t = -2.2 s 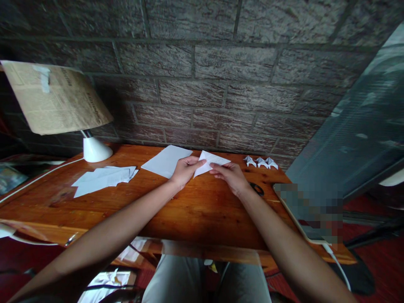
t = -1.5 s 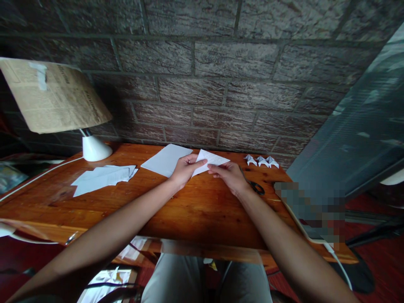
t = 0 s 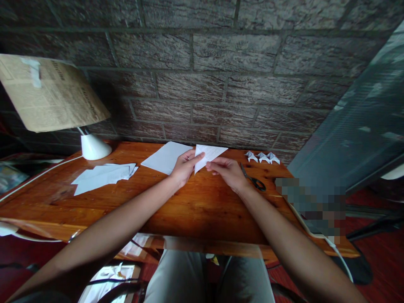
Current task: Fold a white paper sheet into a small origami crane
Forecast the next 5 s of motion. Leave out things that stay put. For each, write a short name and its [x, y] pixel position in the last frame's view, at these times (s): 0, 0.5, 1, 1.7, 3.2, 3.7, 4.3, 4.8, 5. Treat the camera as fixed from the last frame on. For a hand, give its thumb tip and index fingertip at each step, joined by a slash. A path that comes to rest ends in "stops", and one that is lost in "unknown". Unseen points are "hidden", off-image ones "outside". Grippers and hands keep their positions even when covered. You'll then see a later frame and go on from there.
folded white paper triangle: [206, 154] [208, 156] [209, 157] [209, 158] [209, 157] [209, 157] [212, 154] [216, 152] [218, 151]
left hand: [206, 154]/[204, 153] [206, 155]/[205, 154] [208, 156]/[206, 156] [208, 156]/[206, 156] [207, 155]/[207, 154] [208, 156]/[206, 155] [206, 154]/[208, 159] [210, 159]/[209, 165] [210, 159]/[209, 164]
right hand: [207, 164]/[207, 163] [209, 159]/[210, 165] [209, 159]/[210, 164] [209, 158]/[209, 164] [209, 157]/[209, 163] [208, 159]/[209, 164] [210, 158]/[211, 163] [214, 155]/[217, 160] [216, 154]/[220, 159]

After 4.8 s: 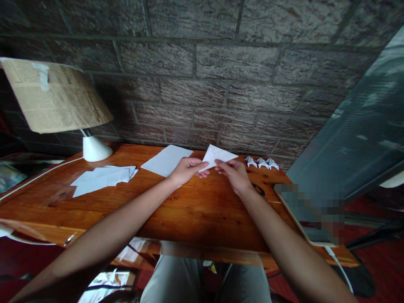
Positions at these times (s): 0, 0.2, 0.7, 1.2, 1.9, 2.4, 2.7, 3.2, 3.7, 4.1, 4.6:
folded white paper triangle: [216, 157] [218, 155] [220, 154] [207, 164] [207, 164] [206, 160] [206, 160] [206, 158] [206, 158] [207, 160] [205, 162]
left hand: [210, 163]/[209, 169] [210, 164]/[209, 169] [208, 168]/[210, 167] [204, 157]/[205, 157] [201, 153]/[201, 158] [205, 158]/[205, 160] [205, 158]/[204, 159] [208, 164]/[207, 156] [207, 162]/[206, 157] [207, 161]/[206, 159] [201, 153]/[200, 156]
right hand: [214, 160]/[217, 165] [216, 159]/[219, 163] [220, 157]/[222, 163] [207, 168]/[207, 169] [206, 168]/[207, 171] [212, 161]/[210, 167] [211, 162]/[209, 168] [212, 161]/[208, 170] [211, 163]/[209, 170] [207, 167]/[208, 171] [206, 167]/[207, 170]

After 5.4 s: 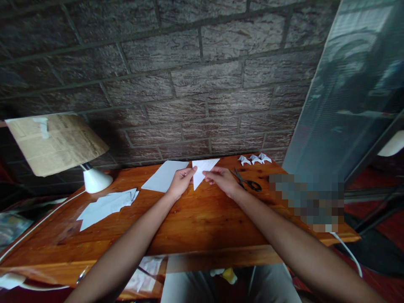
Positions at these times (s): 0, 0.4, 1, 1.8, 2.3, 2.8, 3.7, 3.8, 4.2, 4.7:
folded white paper triangle: [202, 168] [208, 162] [207, 169] [202, 170] [200, 171] [203, 171] stops
left hand: [198, 168]/[200, 176] [204, 181]/[207, 178] [199, 170]/[201, 166] [199, 170]/[200, 168] [195, 165]/[196, 168] [201, 171]/[201, 172] [200, 170]/[199, 165] [200, 170]/[199, 165] [200, 173]/[197, 161] [200, 171]/[197, 167]
right hand: [203, 172]/[204, 175] [208, 167]/[210, 170] [207, 170]/[209, 172] [202, 172]/[202, 173] [202, 172]/[205, 176] [203, 172]/[203, 174] [204, 171]/[204, 173] [205, 171]/[203, 171] [205, 172]/[203, 171] [206, 169]/[206, 167]

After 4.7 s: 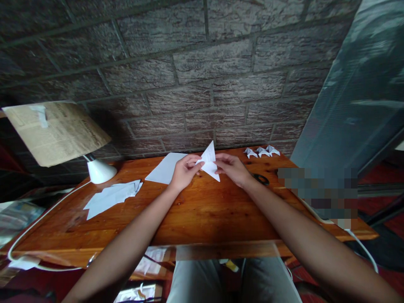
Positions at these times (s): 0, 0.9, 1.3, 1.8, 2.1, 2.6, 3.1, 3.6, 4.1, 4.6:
folded white paper triangle: [210, 162] [210, 169] [210, 172] [211, 173] [210, 176] [211, 173] [212, 171] [207, 166] [203, 166] [202, 167]
left hand: [205, 164]/[201, 160] [207, 162]/[203, 162] [207, 163]/[206, 163] [208, 165]/[207, 166] [208, 166]/[208, 166] [206, 162]/[206, 156] [208, 163]/[211, 159] [205, 159]/[205, 154] [201, 158]/[202, 157] [200, 158]/[200, 156]
right hand: [211, 162]/[211, 159] [209, 166]/[207, 164] [208, 167]/[207, 167] [209, 167]/[205, 163] [209, 169]/[205, 166] [209, 162]/[210, 161] [211, 159]/[210, 152] [211, 158]/[211, 155] [211, 165]/[207, 160] [210, 169]/[204, 164]

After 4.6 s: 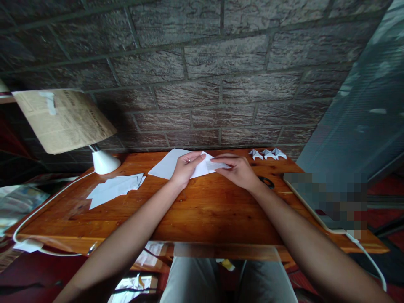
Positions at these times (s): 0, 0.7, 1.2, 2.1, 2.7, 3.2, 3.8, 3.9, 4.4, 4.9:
left hand: [206, 155]/[206, 154] [210, 158]/[209, 157] [208, 157]/[207, 156] [212, 161]/[207, 157] [211, 160]/[207, 156] [213, 162]/[207, 156] [211, 158]/[209, 152] [211, 157]/[209, 152] [210, 157]/[209, 152] [206, 154]/[205, 149]
right hand: [215, 168]/[209, 162] [214, 162]/[215, 162] [212, 168]/[211, 162] [216, 164]/[212, 157] [214, 161]/[212, 154] [212, 162]/[212, 156] [215, 157]/[217, 156] [215, 156]/[217, 156] [216, 157]/[218, 157] [214, 157]/[213, 153]

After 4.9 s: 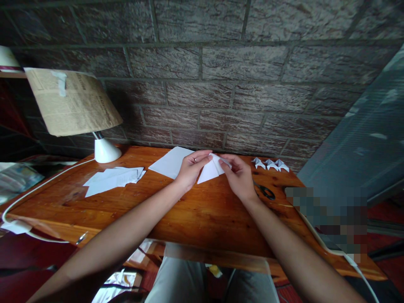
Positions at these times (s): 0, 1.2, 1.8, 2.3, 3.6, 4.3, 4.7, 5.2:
folded white paper triangle: [212, 168] [223, 172] [221, 173] [221, 175] [220, 177] [218, 180] [225, 166] [218, 166]
right hand: [220, 161]/[220, 156] [220, 163]/[217, 160] [219, 163]/[215, 161] [217, 166]/[214, 164] [219, 168]/[216, 164] [218, 169]/[217, 167] [229, 155]/[232, 151] [224, 158]/[225, 159]

